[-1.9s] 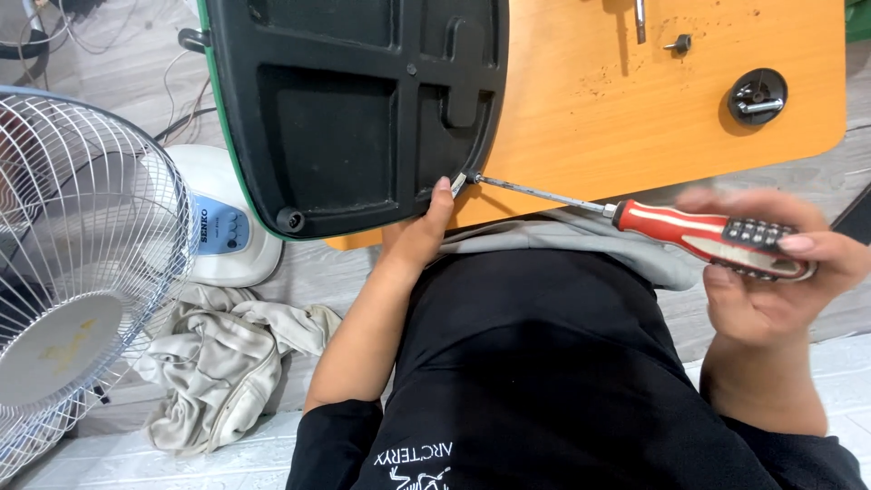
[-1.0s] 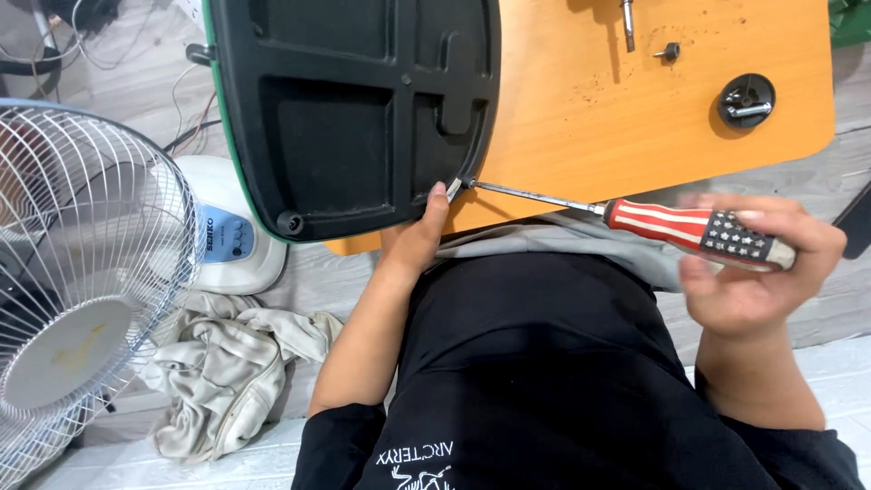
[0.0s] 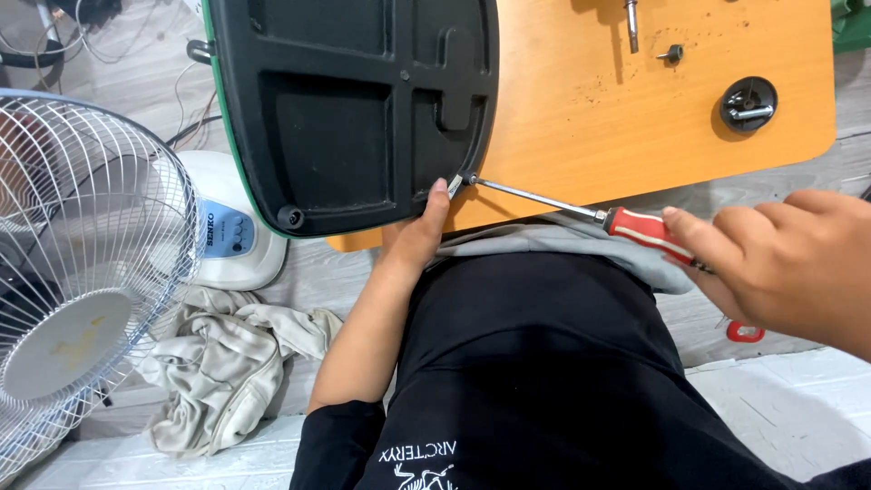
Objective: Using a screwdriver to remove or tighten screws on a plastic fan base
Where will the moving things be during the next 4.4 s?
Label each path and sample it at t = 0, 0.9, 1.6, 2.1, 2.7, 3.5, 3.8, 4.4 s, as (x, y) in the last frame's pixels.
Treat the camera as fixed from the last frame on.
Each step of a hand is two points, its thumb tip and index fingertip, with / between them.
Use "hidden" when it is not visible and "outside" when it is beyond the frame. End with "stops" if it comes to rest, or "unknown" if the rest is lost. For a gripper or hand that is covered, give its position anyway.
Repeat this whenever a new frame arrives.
screwdriver with stars-and-stripes handle: (640, 229) (651, 210) (668, 182) (658, 195) (664, 197) (660, 194) stops
black and green plastic fan base: (355, 98) (353, 103) (342, 109) (350, 107) (348, 109) (344, 108) (333, 107) (335, 102)
right hand: (689, 248)/(691, 203) (695, 233)/(683, 181) (763, 196)/(761, 132) (719, 227)/(760, 161) (722, 221)/(786, 189) (698, 223)/(761, 168) (698, 235)/(763, 201) (704, 217)/(777, 184)

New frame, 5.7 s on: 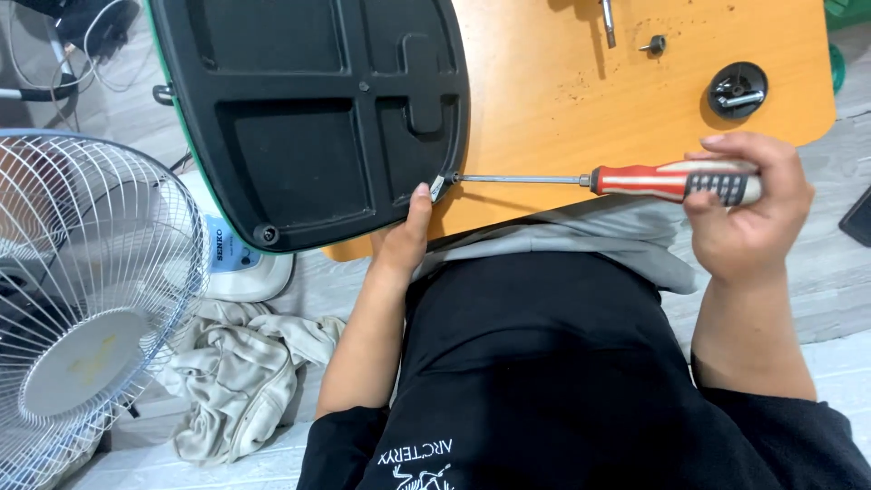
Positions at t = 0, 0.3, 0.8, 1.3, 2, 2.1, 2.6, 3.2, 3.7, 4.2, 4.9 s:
screwdriver with stars-and-stripes handle: (630, 181) (624, 191) (626, 199) (623, 203) (615, 213) (614, 207) (604, 210) (611, 197) (587, 198) (608, 228) (621, 206)
left hand: (424, 192)/(420, 182) (424, 192)/(421, 182) (426, 189)/(418, 176) (420, 190)/(431, 189) (420, 185)/(432, 187) (421, 185)/(433, 190) (419, 182)/(429, 181) (432, 184)/(433, 186) (427, 186)/(442, 186) (427, 188)/(421, 177) (426, 194)/(414, 177)
right hand: (682, 186)/(720, 135) (666, 221)/(729, 183) (660, 220)/(715, 163) (647, 225)/(686, 172) (648, 234)/(683, 205) (649, 230)/(664, 170) (645, 234)/(620, 193) (638, 264)/(664, 222) (634, 272)/(731, 298) (654, 290)/(684, 277) (653, 213)/(691, 181)

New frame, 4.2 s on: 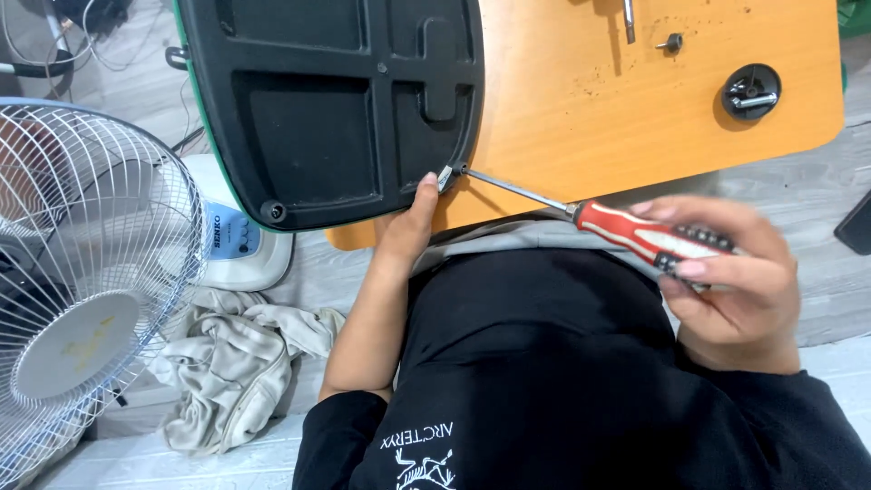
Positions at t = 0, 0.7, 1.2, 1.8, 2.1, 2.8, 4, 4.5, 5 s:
screwdriver with stars-and-stripes handle: (612, 226) (625, 205) (619, 212) (621, 205) (622, 207) (619, 212) (633, 197) (640, 203) (644, 200)
black and green plastic fan base: (333, 93) (336, 101) (338, 99) (335, 98) (335, 99) (362, 108) (375, 90) (390, 85) (394, 91)
left hand: (431, 183)/(425, 172) (430, 189)/(418, 172) (431, 188)/(423, 171) (430, 187)/(419, 169) (430, 188)/(421, 172) (437, 189)/(432, 171) (437, 184)/(425, 169) (444, 183)/(444, 174) (454, 185)/(457, 180)
right hand: (657, 288)/(688, 275) (657, 212)/(696, 182) (665, 260)/(713, 229) (652, 255)/(725, 207) (653, 237)/(738, 203) (651, 221)/(662, 218) (735, 185)/(707, 165) (675, 238)/(705, 188) (698, 197)/(693, 207)

